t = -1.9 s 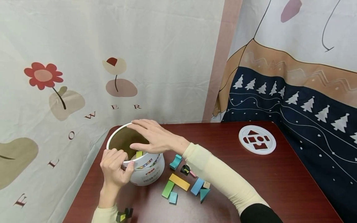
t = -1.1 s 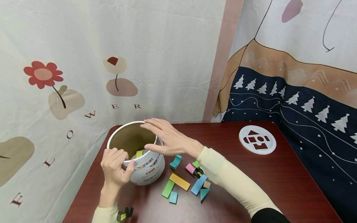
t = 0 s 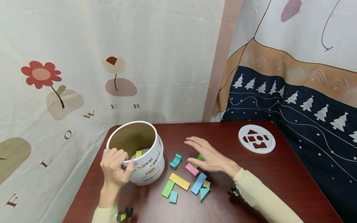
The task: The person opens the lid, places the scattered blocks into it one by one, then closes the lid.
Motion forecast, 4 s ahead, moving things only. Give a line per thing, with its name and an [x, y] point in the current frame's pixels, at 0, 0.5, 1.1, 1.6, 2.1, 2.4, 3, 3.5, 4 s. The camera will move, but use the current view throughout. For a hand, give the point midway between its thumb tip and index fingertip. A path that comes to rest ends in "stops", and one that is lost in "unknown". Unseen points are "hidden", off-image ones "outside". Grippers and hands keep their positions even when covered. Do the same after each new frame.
green arch block: [200, 159] [200, 159] [200, 159] [200, 163] [201, 164] [202, 164] [202, 162] [200, 154] [191, 146]
right hand: [182, 152] [192, 160] [193, 163] [195, 163] [196, 165] [197, 166] [197, 164] [194, 157] [188, 148]

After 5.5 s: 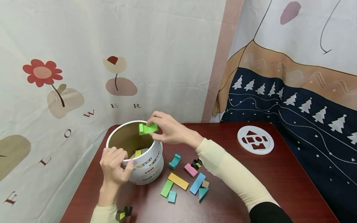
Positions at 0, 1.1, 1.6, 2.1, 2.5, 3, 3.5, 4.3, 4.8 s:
right hand: [144, 131] [131, 138] [126, 138] [127, 137] [135, 136] [160, 138] [173, 149] [167, 161] [166, 164]

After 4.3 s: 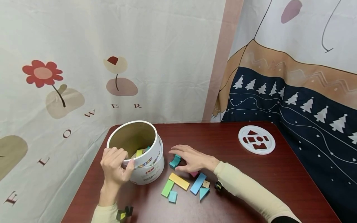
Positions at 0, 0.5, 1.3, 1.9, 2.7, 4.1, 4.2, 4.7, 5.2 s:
teal arch block: [175, 162] [175, 162] [176, 164] [176, 164] [178, 145] [145, 127] [142, 128] [137, 131] hidden
right hand: [168, 161] [167, 164] [172, 164] [173, 165] [174, 147] [141, 129] [138, 130] [133, 133] [132, 134]

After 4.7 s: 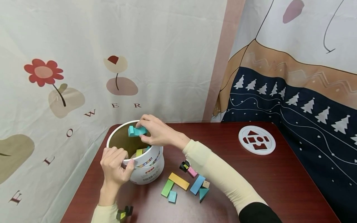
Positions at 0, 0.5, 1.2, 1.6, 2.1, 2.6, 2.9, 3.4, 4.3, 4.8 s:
right hand: [133, 133] [132, 133] [139, 135] [152, 138] [172, 147] [181, 163] [183, 167] [185, 169] stops

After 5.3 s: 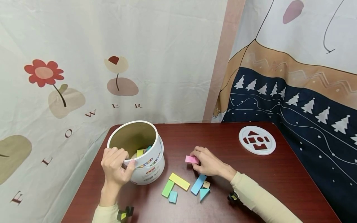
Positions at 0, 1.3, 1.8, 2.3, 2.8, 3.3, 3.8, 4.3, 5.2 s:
pink rectangular block: [192, 160] [178, 132] [164, 128] [147, 129] [139, 130] hidden hidden hidden hidden
right hand: [187, 162] [173, 134] [159, 130] [142, 130] [134, 132] [129, 132] [127, 133] [130, 132] [157, 144]

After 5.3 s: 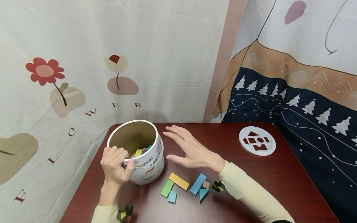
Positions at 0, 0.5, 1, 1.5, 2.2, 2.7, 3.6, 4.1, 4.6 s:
long yellow rectangular block: [179, 181] [179, 181] [179, 181] [179, 181] [179, 179] [180, 178] [182, 172] [182, 157] [179, 145]
right hand: [161, 146] [169, 162] [171, 174] [172, 181] [175, 181] [177, 180] [179, 173] [180, 160] [176, 147]

